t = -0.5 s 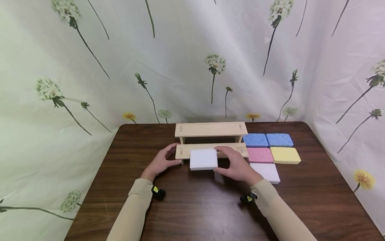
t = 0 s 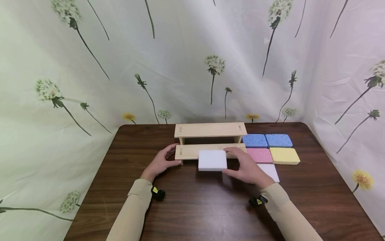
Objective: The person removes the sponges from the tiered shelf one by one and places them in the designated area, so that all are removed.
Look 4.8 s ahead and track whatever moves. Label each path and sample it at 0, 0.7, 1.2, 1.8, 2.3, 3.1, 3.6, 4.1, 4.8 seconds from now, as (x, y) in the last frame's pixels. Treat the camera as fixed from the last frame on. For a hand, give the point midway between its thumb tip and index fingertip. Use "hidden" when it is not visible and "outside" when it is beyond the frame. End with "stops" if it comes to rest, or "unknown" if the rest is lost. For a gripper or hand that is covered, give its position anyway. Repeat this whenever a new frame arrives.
white rectangular sponge: (212, 160) (229, 163) (239, 163) (251, 164) (260, 164) (276, 165) (284, 167) (293, 167) (298, 173)
right hand: (216, 161) (230, 162) (241, 163) (253, 164) (261, 164) (277, 164) (286, 166) (294, 166) (298, 173)

